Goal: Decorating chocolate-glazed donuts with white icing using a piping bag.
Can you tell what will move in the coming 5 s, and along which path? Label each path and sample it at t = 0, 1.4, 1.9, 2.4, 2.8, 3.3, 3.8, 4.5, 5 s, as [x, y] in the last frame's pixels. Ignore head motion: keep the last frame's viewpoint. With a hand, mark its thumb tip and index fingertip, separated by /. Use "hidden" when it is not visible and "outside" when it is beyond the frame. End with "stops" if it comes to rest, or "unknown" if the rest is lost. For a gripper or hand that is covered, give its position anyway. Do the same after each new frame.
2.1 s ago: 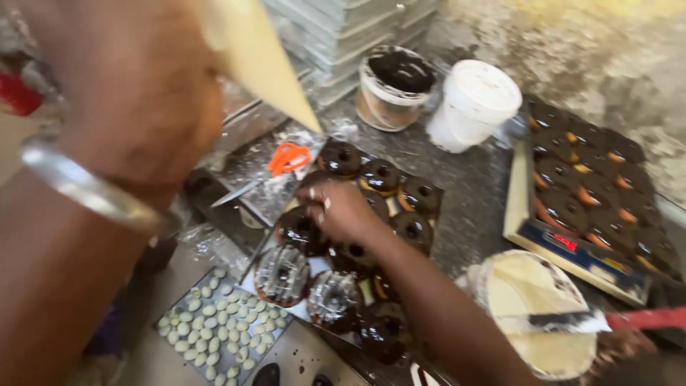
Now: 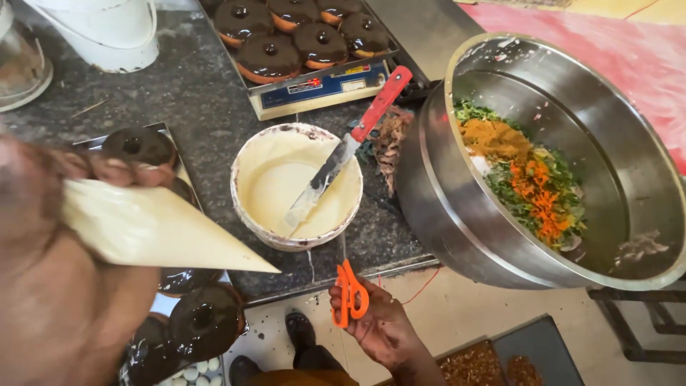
piping bag of white icing: [150, 227] [226, 198] [235, 198] [236, 197] [263, 197] [266, 189] [266, 189] [270, 188] [273, 189]
orange-handled scissors: [346, 277] hidden hidden [345, 300] [360, 301] [365, 295] [359, 298] [368, 293] [362, 289]
left hand: [23, 186]/[72, 218] [159, 157]/[200, 185] [163, 160]/[201, 185] [164, 158]/[205, 185] [195, 155]/[232, 185] [190, 141]/[227, 180] [200, 148]/[230, 180] [204, 151]/[234, 181] [206, 153]/[238, 183]

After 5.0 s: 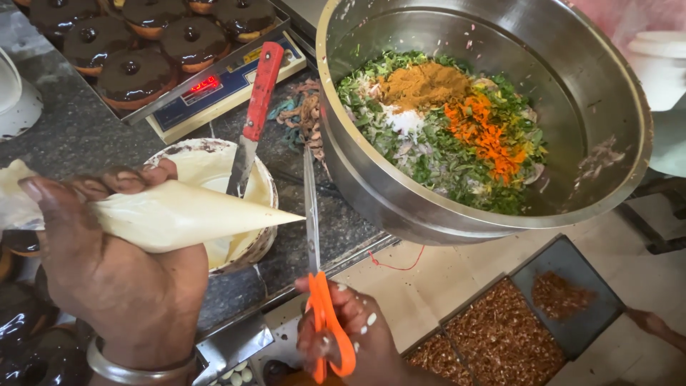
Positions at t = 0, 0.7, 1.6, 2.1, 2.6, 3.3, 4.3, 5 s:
piping bag of white icing: [152, 214] outside outside [29, 311] [7, 367] outside outside [52, 361]
orange-handled scissors: [317, 277] [321, 193] [274, 244] stops
left hand: [33, 206]/[105, 223] outside outside [247, 384]/[235, 376] outside/[252, 384] outside outside outside
right hand: [318, 330]/[301, 283] [306, 230]/[311, 206] outside outside/[11, 327] outside/[15, 378] outside outside/[29, 360] [24, 378]/[78, 361]

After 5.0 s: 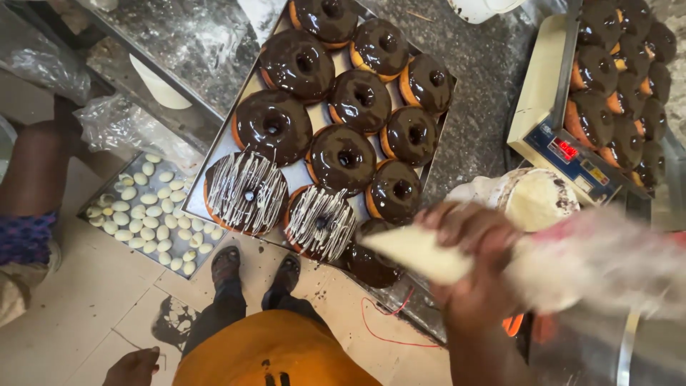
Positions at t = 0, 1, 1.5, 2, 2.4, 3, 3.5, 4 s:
piping bag of white icing: [498, 261] [508, 282] [514, 286] [520, 309] [543, 273] [531, 318] [535, 316] [552, 290]
left hand: [157, 348]/[152, 355] [158, 341]/[156, 345] [160, 339]/[158, 342] [159, 340]/[154, 347] [163, 336]/[158, 341] [166, 339]/[159, 345] [166, 337]/[163, 341] [164, 334]/[159, 338]
right hand: [491, 252]/[464, 253] [496, 261]/[468, 274] [484, 279]/[485, 273] [510, 292]/[490, 286] [550, 270]/[509, 279] [546, 287]/[500, 299] [491, 294]/[491, 297] [555, 281]/[513, 286]

